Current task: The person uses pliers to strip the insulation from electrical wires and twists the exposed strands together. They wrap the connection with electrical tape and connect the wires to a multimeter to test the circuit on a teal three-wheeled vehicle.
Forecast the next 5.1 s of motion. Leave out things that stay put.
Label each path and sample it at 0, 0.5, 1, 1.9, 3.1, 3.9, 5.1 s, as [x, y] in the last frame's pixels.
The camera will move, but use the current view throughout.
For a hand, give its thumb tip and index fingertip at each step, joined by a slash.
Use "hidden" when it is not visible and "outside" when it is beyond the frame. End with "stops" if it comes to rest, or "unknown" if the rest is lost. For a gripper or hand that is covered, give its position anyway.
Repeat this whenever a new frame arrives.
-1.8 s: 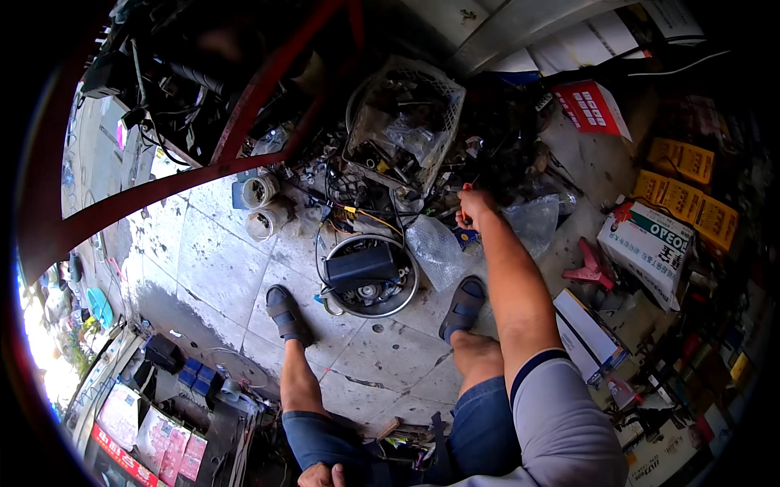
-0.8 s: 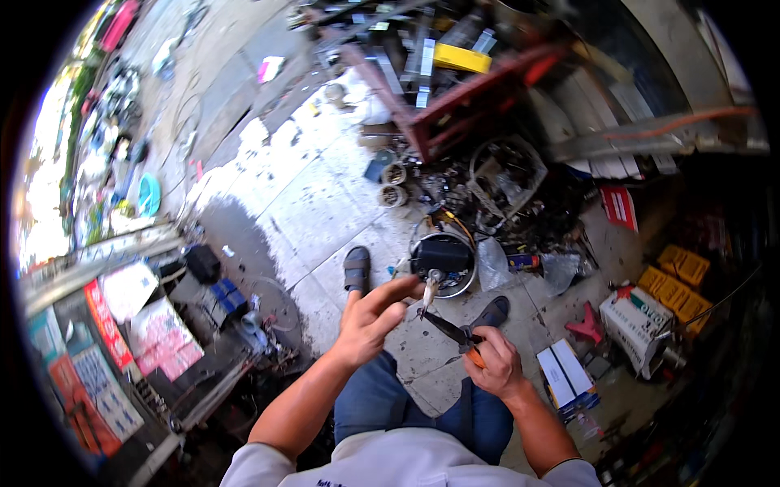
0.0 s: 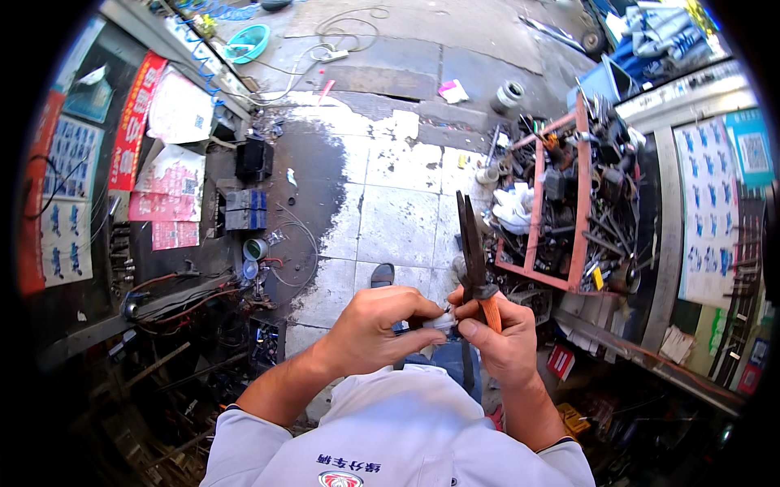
orange-handled long-nose pliers: [480, 285] [453, 128] outside outside outside outside outside
small white connector with short wires: [440, 323] [404, 189] outside hidden outside outside outside
left hand: [441, 340]/[436, 316] [401, 209]/[388, 173] [433, 6]/outside outside outside outside outside
right hand: [461, 328]/[458, 314] [423, 205]/[418, 171] [453, 8]/outside outside outside outside outside

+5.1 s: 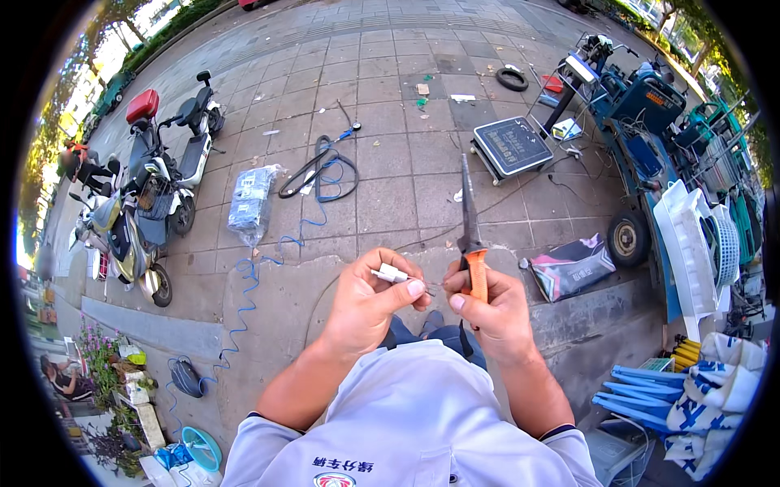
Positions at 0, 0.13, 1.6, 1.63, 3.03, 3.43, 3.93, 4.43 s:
orange-handled long-nose pliers: [472, 246] [474, 207] [426, 25] [426, 23] outside outside outside outside
small white connector with short wires: [392, 274] [413, 238] [410, 17] [411, 16] outside outside stops
left hand: [416, 286]/[408, 274] [438, 247]/[427, 238] [412, 18]/[407, 16] [413, 17]/[408, 15] outside outside outside outside
right hand: [455, 303]/[451, 294] [461, 261]/[456, 252] [437, 32]/[427, 29] [437, 30]/[426, 28] outside outside outside outside

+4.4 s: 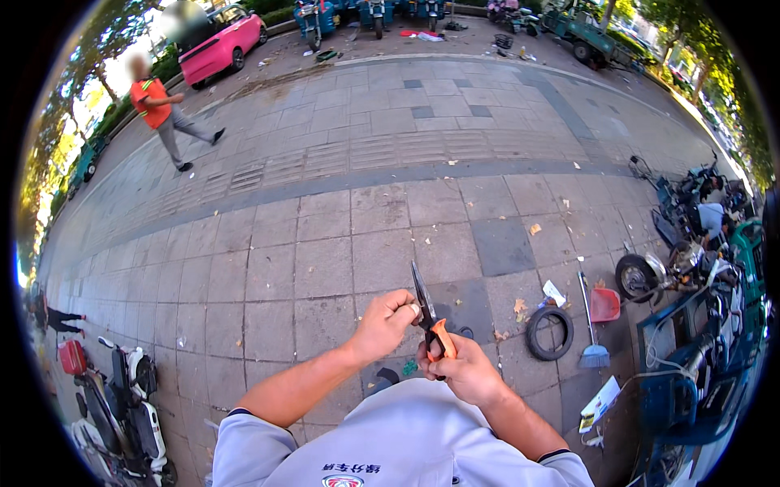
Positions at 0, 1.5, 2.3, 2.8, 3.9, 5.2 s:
orange-handled long-nose pliers: [433, 325] [474, 103] [474, 73] [471, 56] [497, 35] [542, 39]
small white connector with short wires: [414, 310] hidden hidden [449, 55] hidden hidden
left hand: [415, 306]/[419, 316] [467, 122]/[466, 126] [472, 80]/[473, 84] [454, 54]/[454, 56] [491, 31]/[491, 33] [539, 38]/[539, 38]
right hand: [433, 368]/[436, 357] [470, 117]/[472, 113] [476, 83]/[476, 84] [471, 60]/[473, 59] [499, 38]/[500, 35] [542, 39]/[543, 42]

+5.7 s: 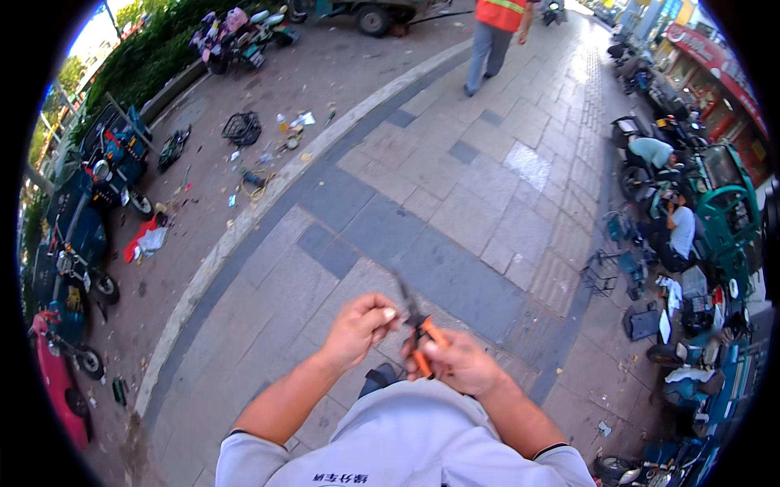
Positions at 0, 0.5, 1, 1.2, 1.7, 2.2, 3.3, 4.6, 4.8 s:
orange-handled long-nose pliers: [418, 323] [387, 72] [363, 19] [358, 12] outside outside outside outside outside
small white connector with short wires: hidden [383, 117] [360, 47] [357, 33] [340, 9] outside outside hidden hidden
left hand: [389, 314]/[394, 316] [378, 118]/[380, 121] [359, 48]/[359, 51] [355, 34]/[355, 36] [332, 12]/[331, 13] outside outside outside outside
right hand: [422, 347]/[411, 354] [392, 112]/[390, 115] [364, 42]/[364, 43] [360, 31]/[360, 32] [349, 3]/[348, 4] outside outside outside outside

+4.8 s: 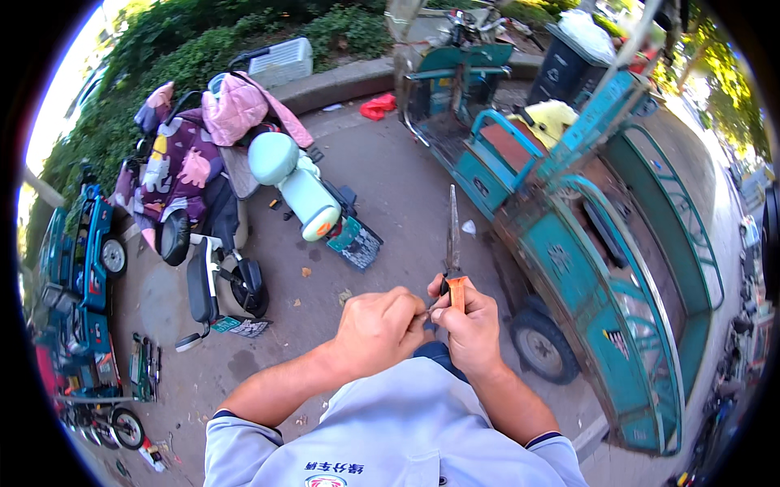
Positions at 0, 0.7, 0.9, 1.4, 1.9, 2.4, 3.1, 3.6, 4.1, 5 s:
orange-handled long-nose pliers: [455, 274] [474, 160] [470, 136] [473, 106] [481, 100] [525, 144] [525, 172] [528, 151] stops
small white connector with short wires: hidden [463, 171] hidden hidden hidden [479, 76] [486, 75] [490, 75] [486, 74] [480, 72]
left hand: [417, 318]/[416, 312] [462, 178]/[456, 179] [460, 151]/[455, 145] [454, 109]/[455, 101] [471, 98]/[471, 93] [477, 73]/[478, 74] [485, 72]/[484, 72] [488, 75]/[487, 75] [484, 74]/[484, 74] [477, 73]/[477, 72]
right hand: [438, 313]/[435, 312] [476, 173]/[472, 165] [473, 145]/[471, 148] [468, 108]/[466, 109] [480, 98]/[480, 100] [523, 142]/[527, 141] [520, 171]/[526, 171] [497, 73]/[496, 75] [493, 74]/[491, 74] [486, 74]/[488, 73]

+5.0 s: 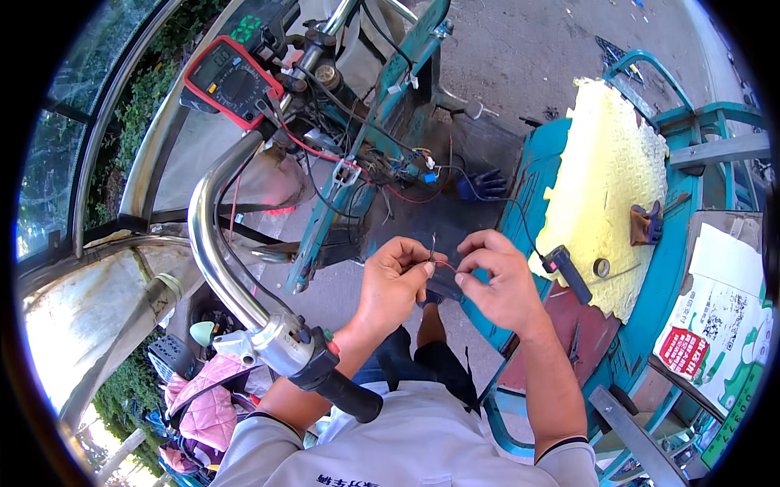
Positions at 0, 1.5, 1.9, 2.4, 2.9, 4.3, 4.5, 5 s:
small white connector with short wires: [436, 262] [417, 192] [420, 177] [426, 168] [429, 165] [429, 161] [428, 162] [435, 175]
black vehicle cable with colored wire ends: [417, 152] [418, 155] [416, 168] [416, 156] [409, 152] [406, 151] [406, 151] [430, 168]
left hand: [428, 264]/[427, 256] [409, 195]/[409, 192] [416, 181]/[414, 178] [418, 174]/[419, 169] [419, 172]/[422, 166] [425, 164]/[422, 166] [424, 166]/[424, 162] [431, 189]/[437, 176]
right hand: [463, 281]/[467, 274] [434, 165]/[437, 155] [431, 177]/[431, 173] [436, 171]/[439, 165] [439, 168]/[441, 161] [441, 160]/[438, 148] [441, 164]/[438, 153] [451, 178]/[448, 191]

